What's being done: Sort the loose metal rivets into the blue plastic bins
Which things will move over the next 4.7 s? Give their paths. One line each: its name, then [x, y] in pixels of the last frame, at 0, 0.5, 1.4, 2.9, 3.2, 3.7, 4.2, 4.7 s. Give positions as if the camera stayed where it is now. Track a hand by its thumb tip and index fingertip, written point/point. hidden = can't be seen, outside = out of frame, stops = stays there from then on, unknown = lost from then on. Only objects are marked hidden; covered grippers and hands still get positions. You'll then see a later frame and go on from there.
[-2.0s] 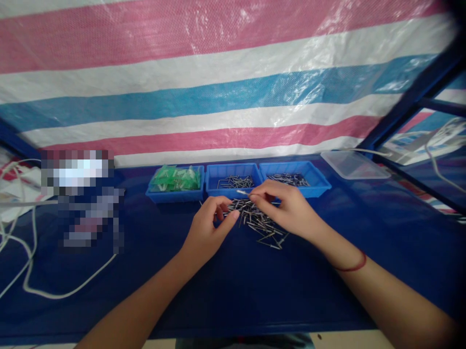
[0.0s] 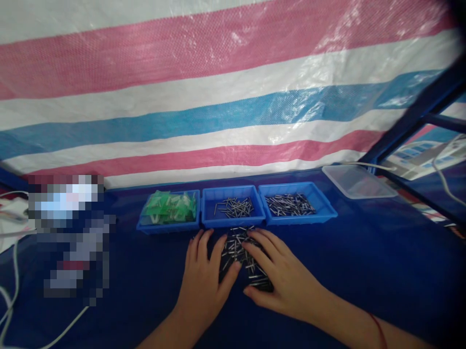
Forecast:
pile of loose metal rivets: [240, 254] [245, 272] [262, 283] stops
metal rivet: hidden hidden hidden [236, 257] [268, 215] hidden hidden hidden
metal rivet: hidden hidden outside outside outside outside [259, 314] [243, 271]
left hand: [231, 263]/[227, 239] [229, 267]/[240, 250] [222, 254]/[225, 239] [239, 263]/[236, 262] [255, 289]/[253, 271] outside [247, 277]/[252, 276] [242, 266]/[243, 263]
right hand: [249, 287]/[243, 246] [239, 283]/[234, 243] [251, 259]/[237, 254] [249, 264]/[245, 263] [282, 227]/[279, 229] [305, 203]/[307, 202] [254, 275]/[251, 280] [249, 274]/[246, 277]

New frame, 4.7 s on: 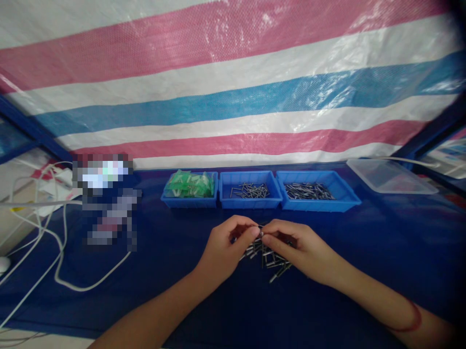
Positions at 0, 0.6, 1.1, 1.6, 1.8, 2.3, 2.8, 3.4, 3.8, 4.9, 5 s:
metal rivet: [259, 230] [262, 226] [281, 206] hidden hidden hidden hidden hidden hidden hidden hidden
left hand: [257, 232]/[258, 232] [256, 232]/[259, 231] [262, 245]/[262, 242] [279, 275]/[270, 270] [275, 265]/[270, 264] [264, 239]/[260, 240] [264, 239]/[258, 239] [264, 239]/[257, 230] [285, 277]/[282, 261] [257, 231]/[257, 234] [255, 229]/[257, 233]
right hand: [263, 239]/[259, 244] [268, 234]/[266, 234] [292, 207]/[292, 210] [302, 187]/[302, 186] [307, 190]/[304, 192] [273, 231]/[273, 235] [272, 230]/[269, 233] [275, 231]/[274, 236] [306, 191]/[308, 191] [269, 233]/[266, 236] [268, 231]/[267, 233]

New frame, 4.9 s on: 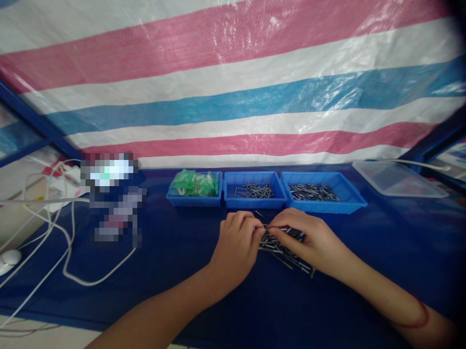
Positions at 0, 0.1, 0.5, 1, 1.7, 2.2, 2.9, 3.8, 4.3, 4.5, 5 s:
metal rivet: [313, 272] [313, 272] [313, 272] [313, 272] [313, 272] [313, 272] hidden [271, 225] [271, 227] [272, 229] [272, 220]
left hand: [261, 230]/[262, 233] [260, 229]/[261, 232] [260, 228]/[260, 228] [260, 227]/[261, 230] [267, 233]/[267, 237] [291, 270]/[294, 256] [317, 274]/[315, 276] [270, 231]/[271, 230] [271, 232]/[270, 232] [278, 236]/[274, 234] [276, 237]/[269, 224]
right hand: [274, 232]/[271, 236] [273, 231]/[271, 233] [276, 229]/[271, 231] [272, 232]/[267, 238] [281, 234]/[277, 234] [305, 194]/[304, 188] [295, 210]/[290, 211] [276, 225]/[271, 225] [275, 228]/[276, 229] [277, 232]/[275, 231] [285, 223]/[282, 223]

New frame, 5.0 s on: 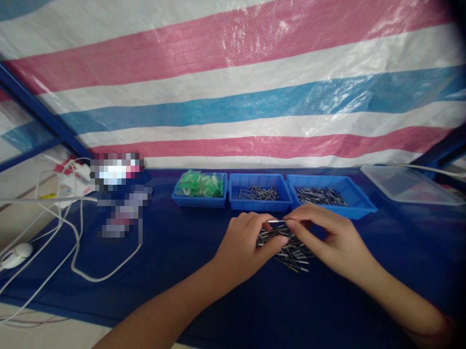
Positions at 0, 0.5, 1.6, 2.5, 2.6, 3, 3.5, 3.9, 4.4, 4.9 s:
metal rivet: hidden hidden hidden [277, 230] [277, 230] [276, 231] [276, 223] [323, 183] hidden hidden
left hand: [283, 239]/[276, 225] [276, 252]/[273, 249] [270, 242]/[267, 241] [277, 237]/[277, 237] [279, 239]/[279, 238] [282, 240]/[282, 240] [280, 236]/[277, 231] [281, 258]/[278, 245] [274, 251]/[271, 250] [272, 245]/[267, 248]
right hand: [292, 225]/[289, 225] [306, 200]/[306, 196] [280, 237]/[277, 237] [283, 231]/[281, 232] [281, 231]/[281, 233] [281, 236]/[279, 236] [288, 229]/[284, 231] [335, 190]/[336, 190] [314, 202]/[314, 201] [291, 222]/[288, 223]

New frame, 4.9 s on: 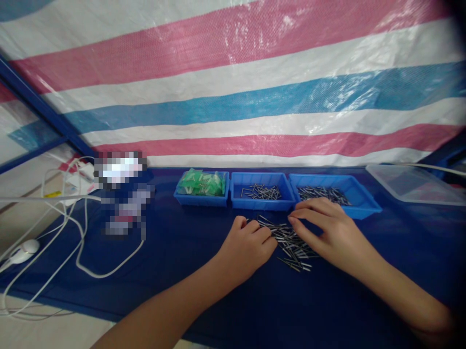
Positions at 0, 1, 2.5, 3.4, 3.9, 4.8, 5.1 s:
left hand: [273, 245]/[268, 247] [278, 235]/[279, 233] [280, 232]/[279, 231] [262, 245]/[256, 247] [271, 245]/[265, 245] [286, 241]/[282, 238] [285, 239]/[279, 236]
right hand: [293, 222]/[290, 223] [284, 233]/[282, 243] [297, 225]/[299, 230] [295, 218]/[292, 217] [282, 235]/[279, 234] [285, 236]/[283, 237] [287, 236]/[281, 234]

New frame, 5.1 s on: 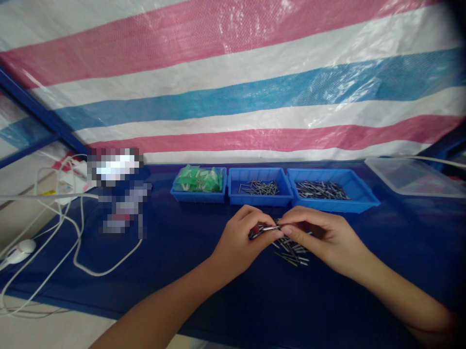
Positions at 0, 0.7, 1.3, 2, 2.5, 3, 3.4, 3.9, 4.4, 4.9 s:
left hand: [282, 235]/[276, 231] [284, 255]/[286, 245] [279, 246]/[278, 245] [275, 228]/[283, 226] [283, 231]/[283, 230] [286, 234]/[284, 231] [280, 230]/[274, 226] [282, 251]/[278, 236] [283, 246]/[276, 238] [285, 245]/[276, 236]
right hand: [284, 232]/[278, 230] [321, 187]/[322, 187] [301, 207]/[300, 210] [281, 234]/[274, 234] [285, 229]/[285, 228] [286, 230]/[285, 227] [288, 229]/[284, 228] [330, 186]/[331, 183] [315, 195]/[313, 192] [294, 213]/[291, 210]

